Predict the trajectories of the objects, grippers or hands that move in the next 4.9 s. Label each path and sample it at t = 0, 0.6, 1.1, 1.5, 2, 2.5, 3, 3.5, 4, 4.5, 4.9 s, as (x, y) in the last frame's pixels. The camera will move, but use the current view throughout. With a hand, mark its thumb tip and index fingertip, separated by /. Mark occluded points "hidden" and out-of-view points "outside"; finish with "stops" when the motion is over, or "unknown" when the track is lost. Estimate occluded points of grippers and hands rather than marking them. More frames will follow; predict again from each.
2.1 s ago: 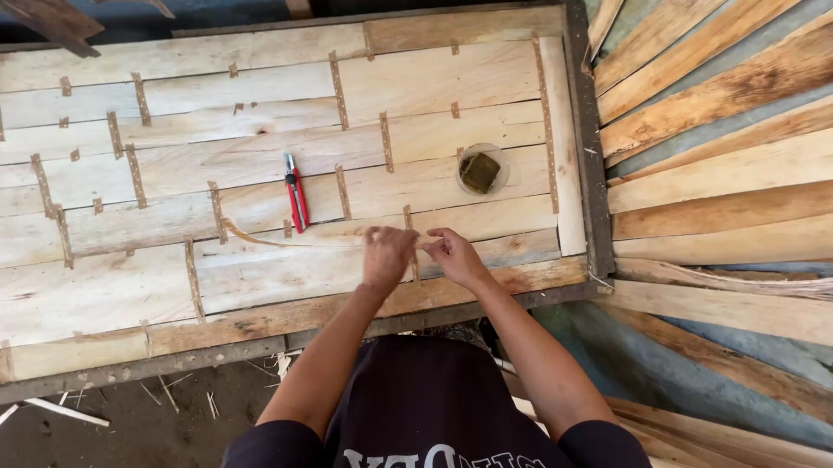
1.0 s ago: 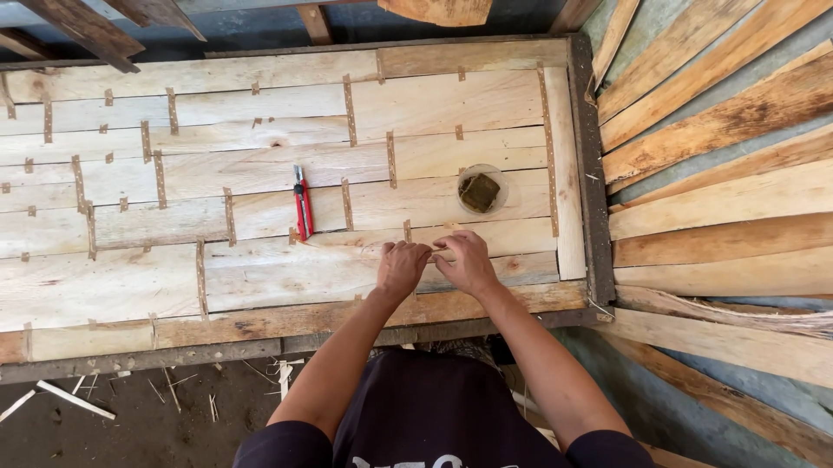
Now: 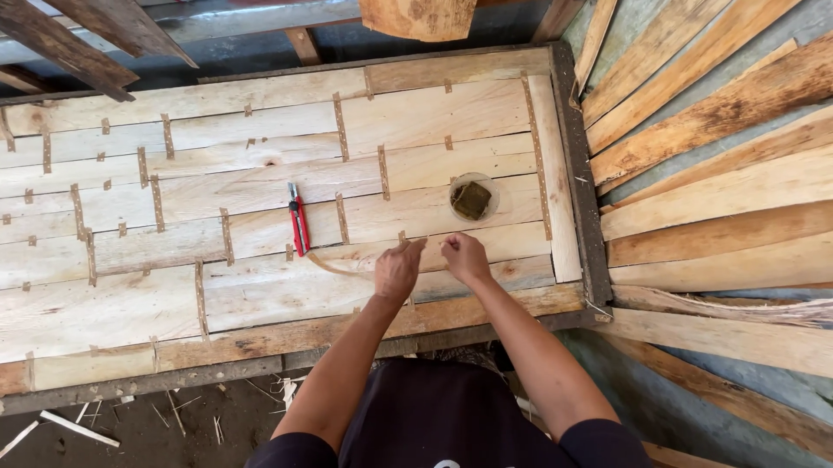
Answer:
long curled brown paper tape strip: (338, 270) (353, 286) stops
medium brown paper tape strip: (435, 252) (456, 247) (471, 210) (479, 196) (475, 202) (471, 201) (469, 205) (463, 210) (459, 226) (458, 233) (462, 233)
left hand: (418, 247)/(422, 241) (456, 251)/(454, 242) (462, 242)/(471, 247) (471, 218)/(465, 223) (466, 208)/(460, 210) (457, 205)/(457, 206) (461, 218)/(455, 202) (459, 222)/(453, 211) (454, 248)/(448, 240) (453, 257)/(451, 251) (458, 267)/(456, 261)
right hand: (442, 245)/(443, 248) (467, 229)/(460, 219) (511, 197)/(505, 191) (487, 206)/(495, 198) (477, 208)/(488, 207) (470, 203)/(486, 204) (462, 207)/(486, 203) (462, 207)/(483, 207) (463, 203)/(481, 206) (462, 201)/(478, 205) (468, 196)/(481, 204)

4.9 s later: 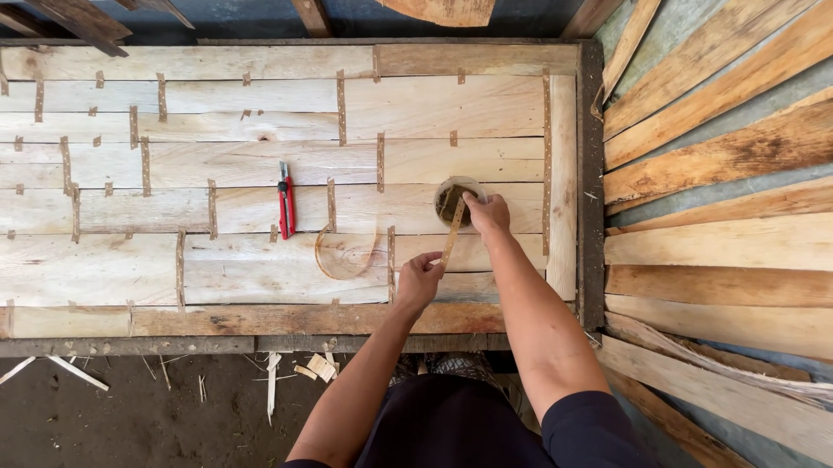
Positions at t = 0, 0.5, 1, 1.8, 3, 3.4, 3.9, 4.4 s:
medium brown paper tape strip: (453, 231) (458, 232) (499, 257) (553, 302) (552, 294) stops
left hand: (442, 266)/(442, 259) (450, 269)/(448, 260) (491, 293)/(487, 293) (503, 285)/(538, 264) stops
right hand: (465, 193)/(478, 204) (473, 196)/(475, 190) (500, 220)/(506, 219) (558, 268)/(562, 267) (548, 253)/(555, 252) (547, 254)/(556, 252) (551, 249)/(562, 247) (547, 254)/(565, 250)

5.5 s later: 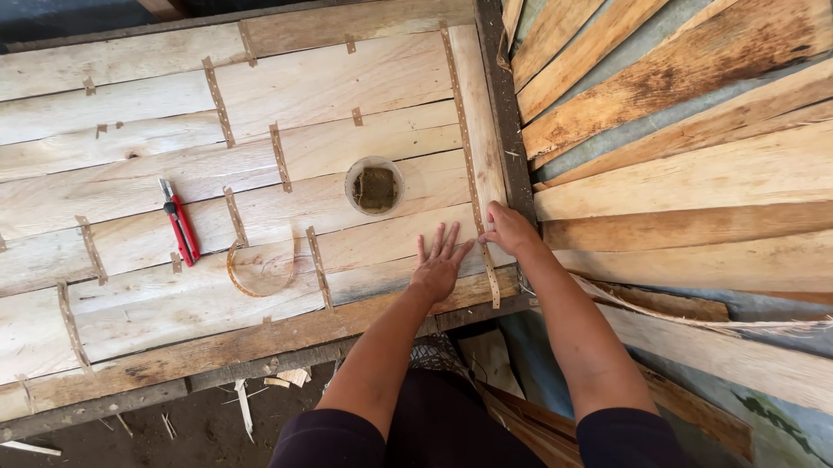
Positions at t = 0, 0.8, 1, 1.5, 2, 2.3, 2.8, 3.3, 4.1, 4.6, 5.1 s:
left hand: (444, 266)/(472, 239) (445, 265)/(472, 237) (441, 265)/(472, 237) (445, 265)/(472, 239) (468, 277)/(470, 238) stops
right hand: (478, 241)/(495, 221) (481, 243)/(494, 222) (481, 245)/(492, 224) (489, 256)/(492, 231) (487, 260)/(492, 235) (489, 270)/(490, 236) (492, 283)/(489, 238) (490, 280)/(492, 240) (486, 259)/(496, 236) (482, 258)/(496, 242) (474, 226)/(491, 223)

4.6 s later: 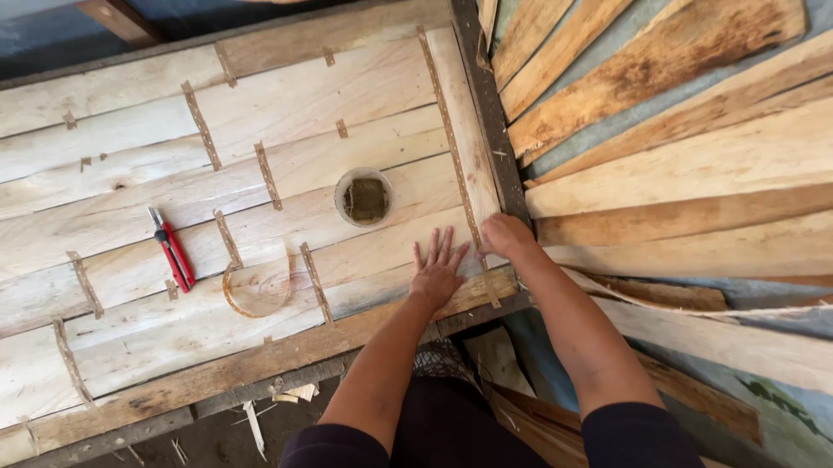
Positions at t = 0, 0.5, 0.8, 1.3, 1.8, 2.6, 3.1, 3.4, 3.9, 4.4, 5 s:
medium brown paper tape strip: (484, 268) (483, 265) (485, 264) (483, 268) (485, 276) (483, 268) (477, 246) stops
short brown paper tape piece: hidden hidden hidden hidden hidden hidden hidden (456, 284) (442, 262) (434, 264) (373, 216)
left hand: (466, 276)/(467, 238) (467, 277)/(465, 239) (466, 277)/(467, 237) (466, 278)/(469, 246) (506, 306)/(495, 315) (500, 299)/(492, 305) (519, 326)/(506, 327) (465, 290)/(460, 291) (447, 268)/(440, 272) (431, 271)/(427, 271) (362, 221)/(359, 220)
right hand: (480, 261)/(493, 243) (470, 229)/(487, 225) (478, 213)/(477, 224) (491, 284)/(488, 244) (491, 276)/(500, 265) (488, 285)/(500, 268) (487, 285)/(500, 268) (499, 291)/(501, 270) (505, 245)/(496, 242) (441, 259)/(445, 262) (381, 213)/(388, 214)

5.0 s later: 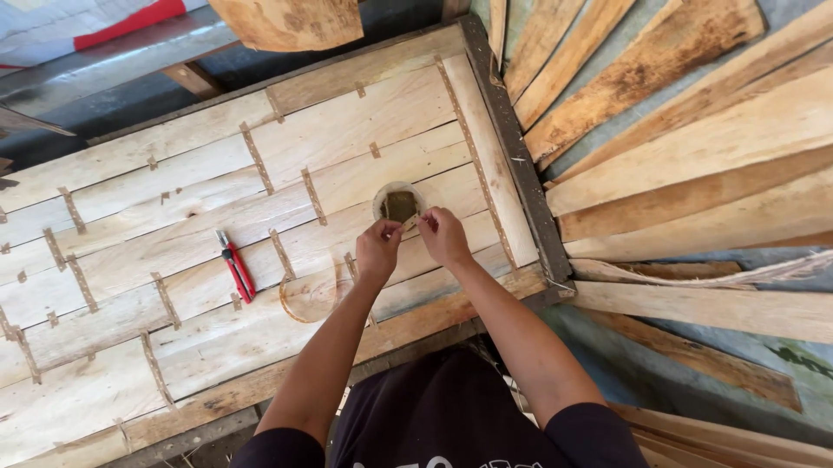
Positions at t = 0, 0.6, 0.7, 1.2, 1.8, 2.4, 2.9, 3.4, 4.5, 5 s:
short brown paper tape piece: (410, 224) (402, 195) (403, 198) (402, 197) (401, 197) (399, 196) (435, 198) (525, 259) (537, 254) (538, 250)
left hand: (400, 229)/(397, 229) (392, 203)/(390, 196) (390, 203)/(389, 196) (390, 203)/(387, 196) (391, 200)/(386, 194) (386, 201)/(385, 194) (416, 196)/(417, 193) (519, 235)/(519, 232) (525, 242)/(522, 229) (528, 245)/(522, 233)
right hand: (417, 220)/(423, 221) (401, 197)/(417, 183) (404, 198)/(418, 187) (394, 199)/(416, 190) (403, 195)/(414, 189) (399, 194)/(412, 190) (451, 196)/(449, 199) (534, 263)/(535, 261) (536, 263)/(543, 265) (533, 269)/(546, 251)

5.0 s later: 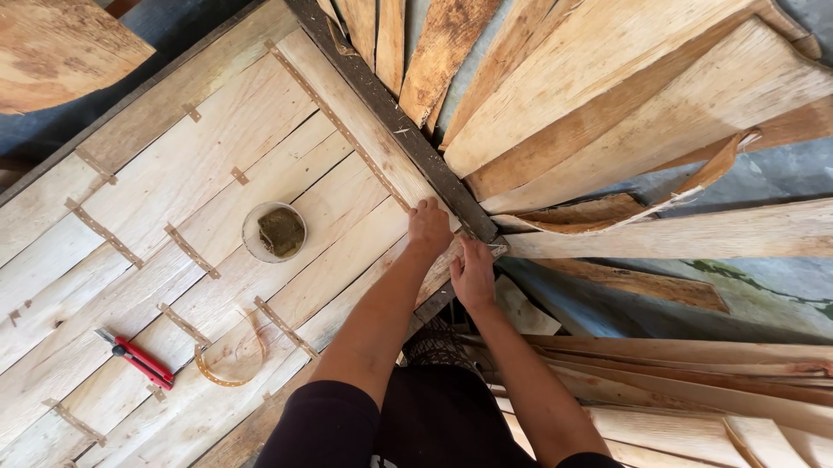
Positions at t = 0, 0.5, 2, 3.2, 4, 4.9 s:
left hand: (447, 232)/(439, 219) (453, 233)/(439, 219) (435, 258)/(452, 231) (431, 263)/(434, 228) (413, 276)/(401, 235) (411, 270)/(431, 229)
right hand: (455, 257)/(462, 235) (451, 266)/(460, 235) (457, 270)/(461, 239) (457, 264)/(464, 236) (292, 270)/(285, 237) (454, 251)/(448, 228)

